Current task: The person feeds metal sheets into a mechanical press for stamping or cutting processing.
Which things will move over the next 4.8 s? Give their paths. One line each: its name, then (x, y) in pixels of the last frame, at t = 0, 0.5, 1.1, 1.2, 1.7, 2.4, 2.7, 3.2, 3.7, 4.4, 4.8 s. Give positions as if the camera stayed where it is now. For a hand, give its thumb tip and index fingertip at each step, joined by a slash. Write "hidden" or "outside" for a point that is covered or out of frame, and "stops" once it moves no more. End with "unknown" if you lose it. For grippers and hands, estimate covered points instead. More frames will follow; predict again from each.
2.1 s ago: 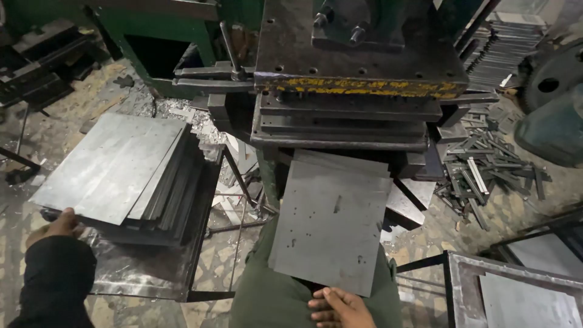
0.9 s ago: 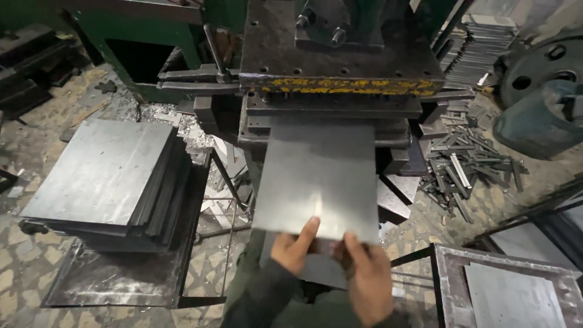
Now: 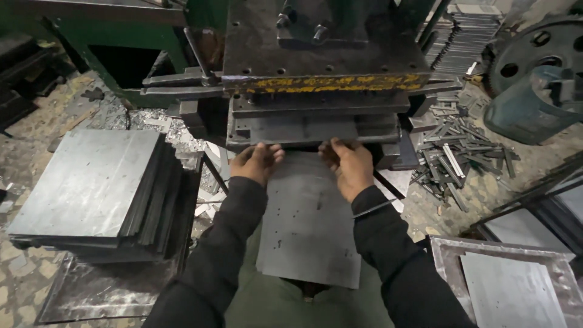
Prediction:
grey metal sheet: (303, 128) (310, 128) (317, 127) (318, 127) (316, 130) (316, 188) (318, 220) (309, 225) stops
grey metal sheet: (87, 182) (87, 182) (87, 182) (87, 182) (87, 182) (87, 182) (87, 182) (87, 182) (73, 189) (86, 202) (117, 204)
left hand: (259, 145)/(266, 145) (264, 140)/(269, 144) (273, 141)/(280, 146) (272, 141)/(279, 148) (271, 139)/(277, 145) (264, 251)/(269, 246) (263, 274)/(263, 263) (171, 196)/(151, 177) (27, 234)/(32, 246) (75, 263)/(83, 260) (73, 274)/(76, 266)
right hand: (336, 140)/(334, 139) (342, 139)/(339, 140) (350, 140)/(347, 140) (349, 139)/(346, 140) (349, 136)/(345, 140) (348, 258)/(341, 256) (348, 283)/(340, 291) (334, 280)/(325, 291) (332, 276)/(322, 284) (324, 270)/(314, 277) (321, 272)/(311, 277)

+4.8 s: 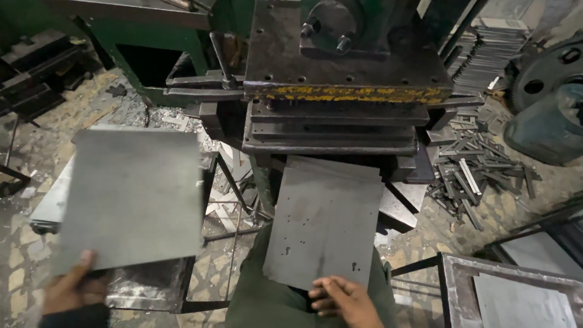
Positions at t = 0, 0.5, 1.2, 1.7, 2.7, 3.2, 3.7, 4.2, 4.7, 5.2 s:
grey metal sheet: (134, 198) (313, 186) (321, 136) (322, 135) (331, 134) (332, 136) (336, 140) (339, 165) (327, 240) (327, 240)
left hand: (87, 263)/(91, 256) (274, 232)/(275, 227) (278, 147)/(284, 149) (278, 147)/(283, 149) (288, 144)/(294, 145) (290, 146)/(297, 155) (289, 143)/(292, 146) (289, 197)/(295, 194) (270, 273)/(264, 267) (130, 220)/(119, 200)
right hand: (328, 280)/(318, 284) (330, 253)/(322, 242) (342, 146)/(337, 148) (340, 147)/(335, 148) (351, 144)/(347, 145) (352, 145)/(348, 146) (352, 143)/(348, 146) (359, 203)/(355, 195) (345, 303)/(338, 314) (321, 294)/(313, 303)

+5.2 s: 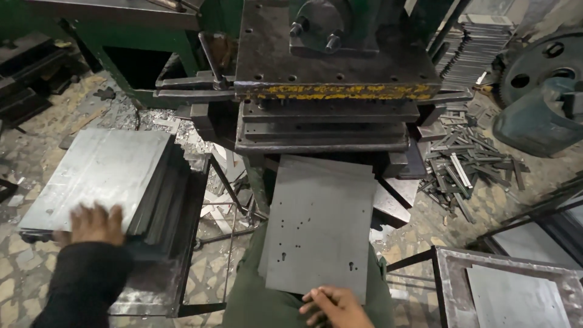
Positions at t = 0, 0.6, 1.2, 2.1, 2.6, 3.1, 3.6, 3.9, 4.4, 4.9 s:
grey metal sheet: (98, 179) (94, 184) (224, 223) (305, 154) (316, 163) (315, 160) (314, 142) (311, 136) (320, 135) (326, 135)
left hand: (122, 224)/(111, 204) (77, 237)/(79, 245) (250, 295)/(248, 279) (259, 169)/(265, 172) (262, 183)/(260, 183) (260, 183)/(261, 188) (266, 160)/(269, 160) (261, 150)/(263, 148) (269, 148)/(272, 147) (274, 147)/(279, 149)
right hand: (316, 291)/(309, 301) (317, 286)/(309, 297) (296, 306)/(289, 282) (344, 182)/(329, 188) (358, 193)/(352, 193) (356, 190)/(351, 193) (353, 157)/(348, 157) (347, 148)/(345, 148) (354, 148)/(353, 147) (361, 147)/(360, 146)

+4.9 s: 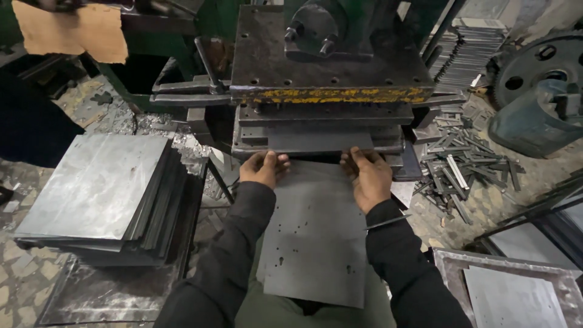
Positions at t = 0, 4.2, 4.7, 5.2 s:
grey metal sheet: (320, 138) hidden (315, 239) (315, 239)
grey metal sheet: (94, 186) (286, 196) (306, 156) (306, 137)
left hand: (270, 151)/(274, 152) (305, 260)/(302, 241) (263, 190)/(270, 189) (258, 150)/(262, 151)
right hand: (356, 150)/(354, 149) (340, 268)/(341, 255) (357, 185)/(350, 186) (346, 148)/(343, 148)

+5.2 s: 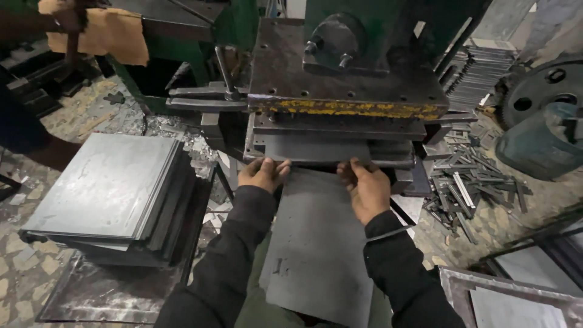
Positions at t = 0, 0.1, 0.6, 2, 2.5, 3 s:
grey metal sheet: (317, 149) (317, 150) (330, 150) (332, 157) (327, 210) (318, 247)
left hand: (267, 159)/(271, 160) (267, 159)/(271, 160) (280, 159)/(282, 158) (282, 159)/(288, 162) (266, 265)/(270, 266) (256, 283)/(249, 282)
right hand: (356, 161)/(353, 161) (356, 161)/(353, 161) (369, 162)/(367, 163) (371, 162)/(365, 163) (367, 281)/(357, 280) (358, 324)/(364, 326)

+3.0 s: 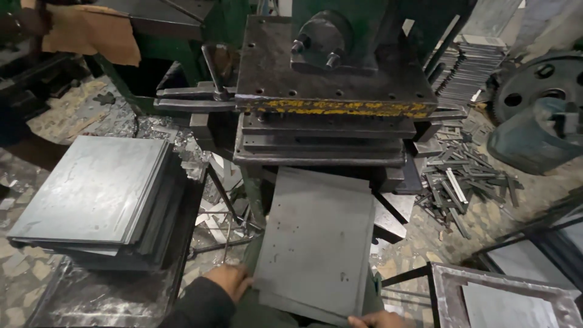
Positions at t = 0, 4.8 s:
grey metal sheet: (315, 244) (303, 216)
grey metal sheet: (88, 188) (73, 198)
left hand: (253, 281)/(246, 280) (16, 250)/(26, 252)

